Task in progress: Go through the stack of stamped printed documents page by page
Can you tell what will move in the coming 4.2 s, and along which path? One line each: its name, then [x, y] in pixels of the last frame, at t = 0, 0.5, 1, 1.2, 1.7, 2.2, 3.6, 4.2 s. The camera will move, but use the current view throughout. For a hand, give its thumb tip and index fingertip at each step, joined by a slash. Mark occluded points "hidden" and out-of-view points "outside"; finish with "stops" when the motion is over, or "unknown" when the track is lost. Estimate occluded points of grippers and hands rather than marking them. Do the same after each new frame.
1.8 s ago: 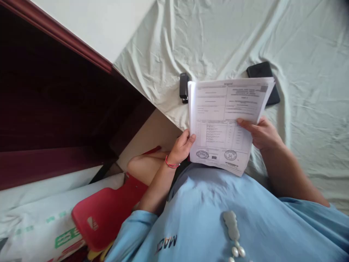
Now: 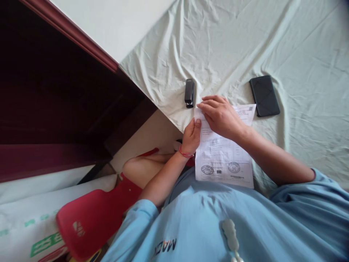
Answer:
stack of stamped printed documents: [224, 144] [223, 143] [219, 140] [219, 139] [220, 135] [221, 140] [215, 144] [213, 138]
left hand: [200, 118]/[204, 124] [198, 117]/[203, 118] [193, 112]/[199, 115] [193, 112]/[200, 112] [205, 127]/[209, 130] [207, 152]/[211, 156] [187, 119]/[189, 127] [188, 117]/[188, 118]
right hand: [203, 111]/[193, 109] [201, 108]/[192, 108] [197, 105]/[192, 108] [197, 104]/[197, 109] [200, 98]/[202, 103] [201, 100]/[206, 106] [192, 109]/[195, 115] [197, 101]/[198, 108]

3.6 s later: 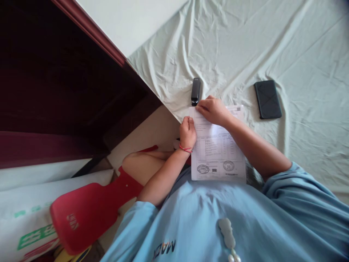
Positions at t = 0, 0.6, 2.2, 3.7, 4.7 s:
stack of stamped printed documents: [218, 143] [216, 137] [215, 135] [217, 140] [222, 132]
left hand: [192, 116]/[193, 124] [193, 115]/[192, 115] [194, 110]/[193, 111] [191, 119]/[191, 122] [185, 123]/[185, 127]
right hand: [198, 107]/[200, 113] [202, 100]/[202, 107] [203, 106]/[191, 101] [239, 119]/[244, 112] [236, 126]/[236, 129]

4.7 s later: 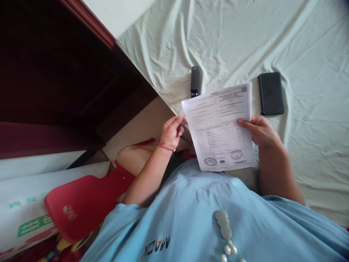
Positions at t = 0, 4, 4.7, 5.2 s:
stack of stamped printed documents: [221, 128] [226, 130] [225, 131] [228, 135]
left hand: [183, 117]/[182, 121] [208, 144]/[205, 144] [205, 108]/[206, 109] [211, 111]/[211, 112]
right hand: [237, 122]/[236, 125] [240, 121]/[238, 124] [240, 120]/[237, 124] [230, 92]/[218, 89]

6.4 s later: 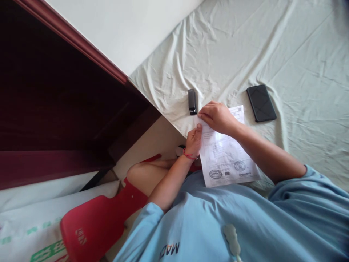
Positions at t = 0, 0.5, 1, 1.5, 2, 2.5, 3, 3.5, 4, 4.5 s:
stack of stamped printed documents: [225, 146] [224, 147] [220, 149] [218, 145] [215, 141] stops
left hand: [200, 122]/[207, 130] [202, 130]/[210, 136] [197, 129]/[205, 138] [198, 127]/[198, 134] [192, 128]/[193, 132] [192, 131]/[193, 137] stops
right hand: [199, 114]/[200, 120] [197, 111]/[200, 117] [201, 112]/[203, 118] [202, 112]/[203, 117] [200, 107]/[199, 112] [199, 108]/[198, 111] [200, 106]/[200, 110] [201, 103]/[200, 105] [173, 93]/[174, 83] [172, 101]/[171, 94]

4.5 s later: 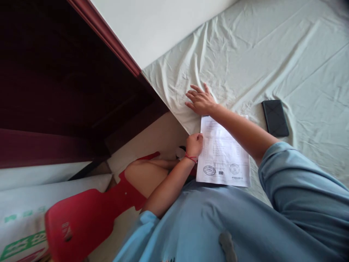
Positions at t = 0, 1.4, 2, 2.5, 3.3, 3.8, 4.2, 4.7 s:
stack of stamped printed documents: [224, 150] [232, 156] [231, 152] [223, 138] [224, 128] [225, 129] [228, 123] [227, 122]
left hand: [201, 134]/[201, 143] [209, 142]/[208, 149] [215, 144]/[214, 149] [204, 139]/[207, 141] [208, 154]/[210, 158] [208, 157]/[209, 166] [205, 155]/[212, 165] [205, 153]/[209, 159]
right hand: [186, 103]/[184, 96] [234, 118]/[231, 123] [240, 118]/[241, 121] [238, 123]/[232, 120] [246, 112]/[238, 114] [243, 114]/[240, 117] [246, 112]/[246, 116] [245, 111]/[243, 116]

